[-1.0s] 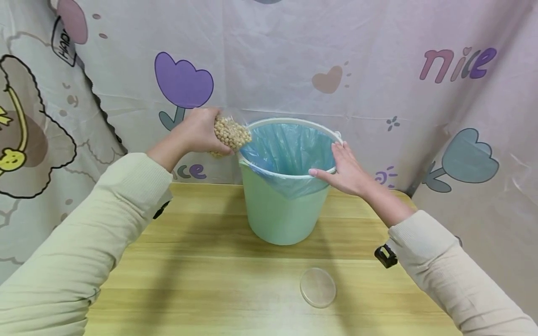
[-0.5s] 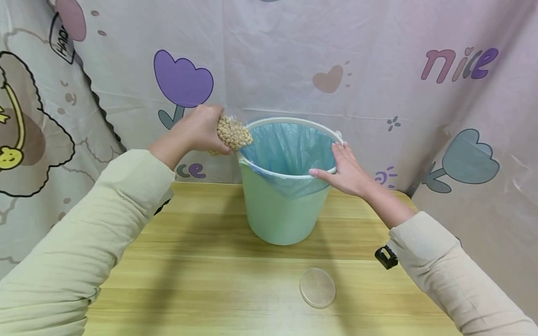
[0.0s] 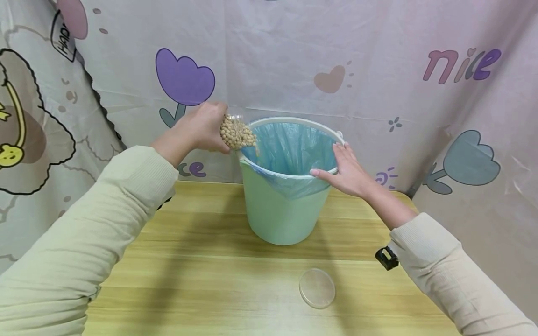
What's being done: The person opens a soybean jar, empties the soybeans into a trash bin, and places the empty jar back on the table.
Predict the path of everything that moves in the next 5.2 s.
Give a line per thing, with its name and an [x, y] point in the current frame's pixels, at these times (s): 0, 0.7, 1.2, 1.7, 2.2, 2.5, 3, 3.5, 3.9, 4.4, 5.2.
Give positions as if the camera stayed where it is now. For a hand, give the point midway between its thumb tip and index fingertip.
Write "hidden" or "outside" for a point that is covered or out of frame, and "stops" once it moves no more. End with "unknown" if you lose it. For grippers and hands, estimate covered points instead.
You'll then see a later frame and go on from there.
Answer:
clear plastic jar: [232, 131] [234, 131] [236, 131] [240, 130] [249, 131] [257, 132] [267, 135] [274, 137] stops
left hand: [220, 136] [222, 132] [223, 132] [229, 128] [241, 130] [246, 129] [259, 125] [276, 116] [279, 122] [282, 132] [281, 117]

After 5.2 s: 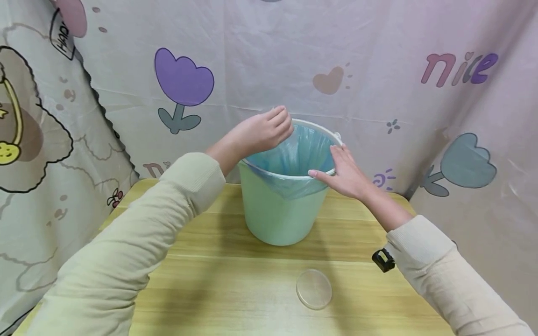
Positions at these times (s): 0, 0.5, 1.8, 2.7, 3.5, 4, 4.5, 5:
clear plastic jar: [275, 137] hidden [245, 127] [258, 197] [267, 249] [270, 268] [268, 270] [270, 275]

